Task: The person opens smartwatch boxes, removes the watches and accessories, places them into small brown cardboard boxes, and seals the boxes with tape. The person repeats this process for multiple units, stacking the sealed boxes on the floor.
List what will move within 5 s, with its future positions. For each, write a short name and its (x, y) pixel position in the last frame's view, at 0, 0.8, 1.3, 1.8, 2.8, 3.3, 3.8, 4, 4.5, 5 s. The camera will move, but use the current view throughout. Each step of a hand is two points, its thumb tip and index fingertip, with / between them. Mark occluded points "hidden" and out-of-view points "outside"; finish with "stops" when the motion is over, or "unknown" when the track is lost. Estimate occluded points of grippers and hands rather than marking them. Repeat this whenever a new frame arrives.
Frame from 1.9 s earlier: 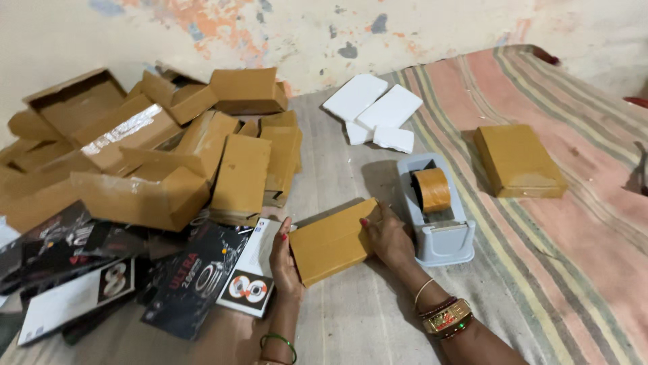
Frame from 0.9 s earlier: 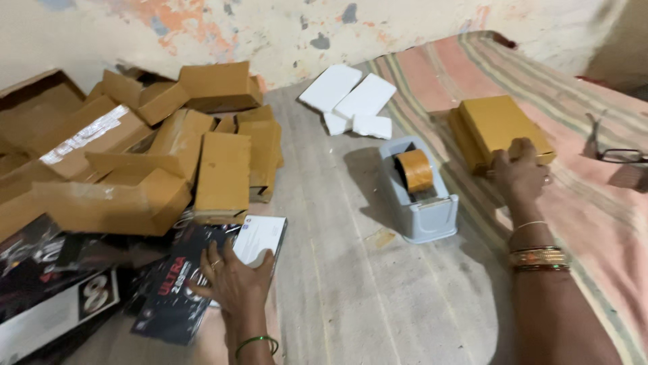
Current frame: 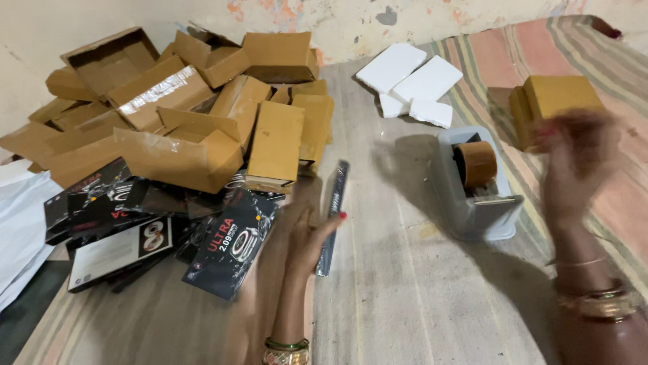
black Ultra smartwatch box: (332, 217) (336, 219) (343, 206) (379, 194) (407, 169) (432, 201) (424, 217) (406, 223) (401, 197) hidden
small brown cardboard box: (275, 145) (273, 148) (294, 195) (367, 261) (311, 263) (317, 280) (327, 270) (350, 264) (368, 233) (366, 233)
left hand: (345, 217)/(325, 210) (277, 198)/(268, 185) (327, 217)/(327, 217) (387, 266)/(389, 253) (362, 263)/(352, 238) (370, 296)/(350, 230) (381, 287)/(350, 203) (403, 277)/(366, 196) (413, 231)/(361, 167) (399, 239)/(353, 187)
right hand: (545, 140)/(551, 128) (357, 269)/(352, 222) (346, 264)/(374, 205) (398, 227)/(415, 184) (464, 167)/(479, 150) (468, 173)/(471, 152) (453, 185)/(449, 167) (412, 202)/(411, 188) (412, 210)/(407, 178) (396, 224)/(392, 202)

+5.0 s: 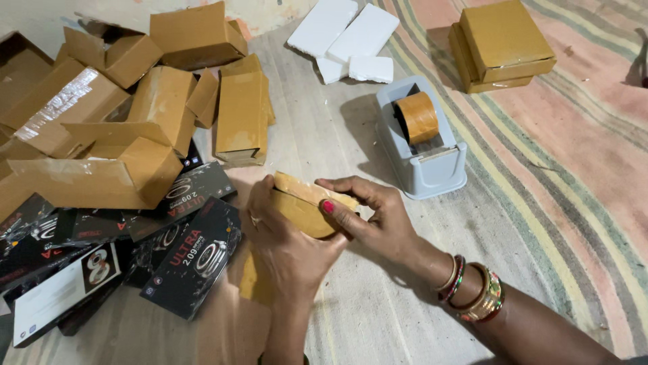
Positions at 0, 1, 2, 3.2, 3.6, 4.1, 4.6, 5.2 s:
small brown cardboard box: (299, 225) (272, 252) (273, 255) (265, 288) (276, 293) (275, 297) (284, 288) (305, 255)
left hand: (341, 221)/(269, 180) (319, 244)/(271, 213) (319, 223)/(260, 204) (279, 239)/(257, 224) (289, 244)/(271, 224) (251, 223)/(254, 209) (267, 217)/(257, 200) (249, 261)/(243, 247)
right hand: (329, 207)/(322, 184) (304, 254)/(290, 217) (454, 147)/(456, 160) (355, 233)/(349, 233) (290, 227)/(302, 191) (279, 256)/(286, 231) (289, 231)/(282, 218) (337, 194)/(336, 183)

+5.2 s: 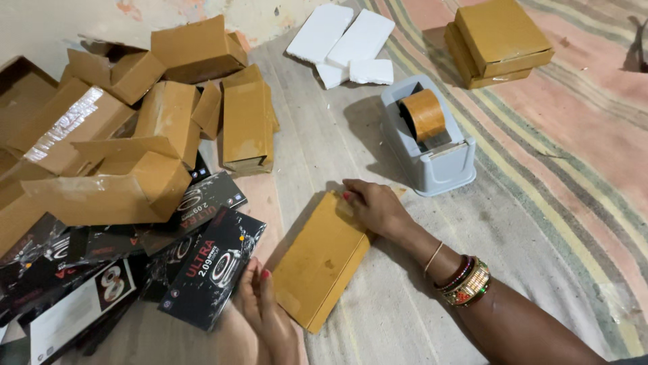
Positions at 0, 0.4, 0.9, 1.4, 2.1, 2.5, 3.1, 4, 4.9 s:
small brown cardboard box: (319, 261) (318, 260) (294, 233) (305, 200) (314, 204) (323, 197) (324, 192) (323, 214) hidden
left hand: (263, 270)/(257, 256) (278, 276)/(266, 263) (260, 304)/(232, 284) (256, 223)/(247, 208) (279, 222)/(265, 213) (279, 223)/(262, 216) (230, 248)/(234, 210) (280, 222)/(272, 210) (268, 222)/(259, 208)
right hand: (346, 198)/(344, 187) (344, 207)/(335, 193) (353, 189)/(341, 166) (352, 190)/(352, 163) (340, 198)/(341, 157) (290, 244)/(281, 214) (373, 141)/(369, 130) (340, 189)/(362, 155) unknown

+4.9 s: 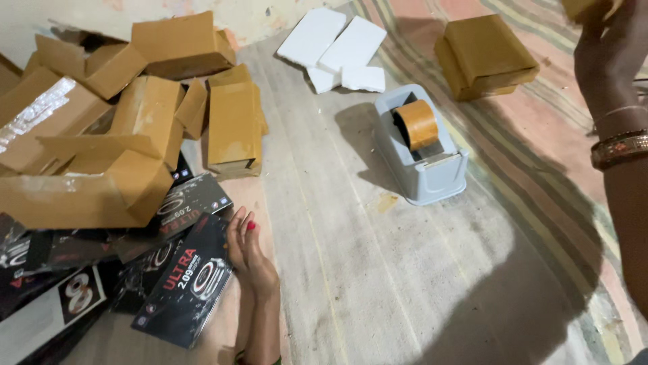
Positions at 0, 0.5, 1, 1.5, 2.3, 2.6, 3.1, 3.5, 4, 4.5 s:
black Ultra smartwatch box: (187, 281) (180, 286) (244, 275) (285, 246) (336, 117) (320, 131) (327, 124) (329, 166) (345, 172) (354, 198)
small brown cardboard box: (234, 128) (234, 128) (234, 128) (234, 128) (269, 187) (308, 215) (289, 260) (292, 272) (252, 275) (239, 288)
left hand: (251, 226)/(242, 212) (205, 246)/(157, 245) (267, 251)/(243, 247) (243, 213)/(233, 201) (303, 230)/(298, 203) (367, 240)/(363, 242) (278, 211)/(266, 229) (316, 266)/(299, 234) (311, 240)/(293, 213) (328, 270)/(286, 210)

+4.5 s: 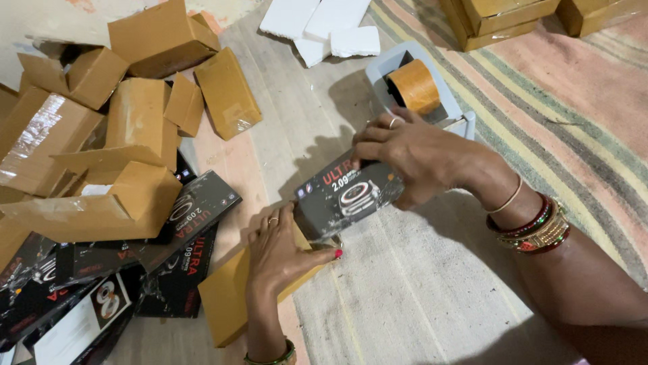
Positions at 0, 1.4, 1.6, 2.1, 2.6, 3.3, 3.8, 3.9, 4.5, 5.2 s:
black Ultra smartwatch box: (349, 193) (316, 232) (315, 190) (328, 148) (291, 171) (284, 187) hidden hidden hidden hidden
small brown cardboard box: (253, 284) (266, 280) (286, 236) (318, 190) (292, 211) (291, 228) (287, 239) (286, 240) (281, 248) (282, 252)
left hand: (337, 262)/(290, 202) (329, 268)/(299, 197) (343, 217)/(292, 157) (375, 185)/(311, 118) (330, 182)/(253, 143) (327, 206)/(228, 159) (265, 194)/(245, 169) (268, 195)/(250, 175) (259, 193)/(243, 196) (254, 195)/(250, 191)
right hand: (402, 204)/(346, 163) (333, 221)/(318, 200) (329, 189)/(326, 167) (346, 156)/(339, 141) (331, 166)/(323, 139) (336, 190)/(317, 172) (325, 201)/(312, 177) (324, 203)/(311, 180) (302, 245)/(284, 203) (439, 113)/(434, 119)

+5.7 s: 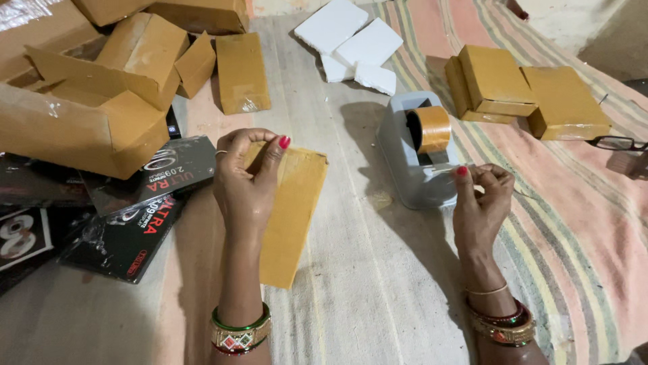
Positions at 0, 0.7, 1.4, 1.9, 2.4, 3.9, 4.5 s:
small brown cardboard box: (286, 213) (294, 215) (293, 224) (292, 218) (294, 225) (299, 212) (293, 211)
left hand: (285, 141)/(272, 141) (297, 157)/(291, 147) (301, 160)/(309, 155) (291, 158)/(295, 142) (304, 159)/(293, 153) (222, 178)/(229, 175) (210, 179)/(233, 173)
right hand: (460, 171)/(457, 178) (460, 186)/(462, 183) (318, 171)/(329, 143) (326, 173)/(346, 159) (317, 175)/(312, 158) (345, 166)/(337, 155) (329, 179)/(342, 155)

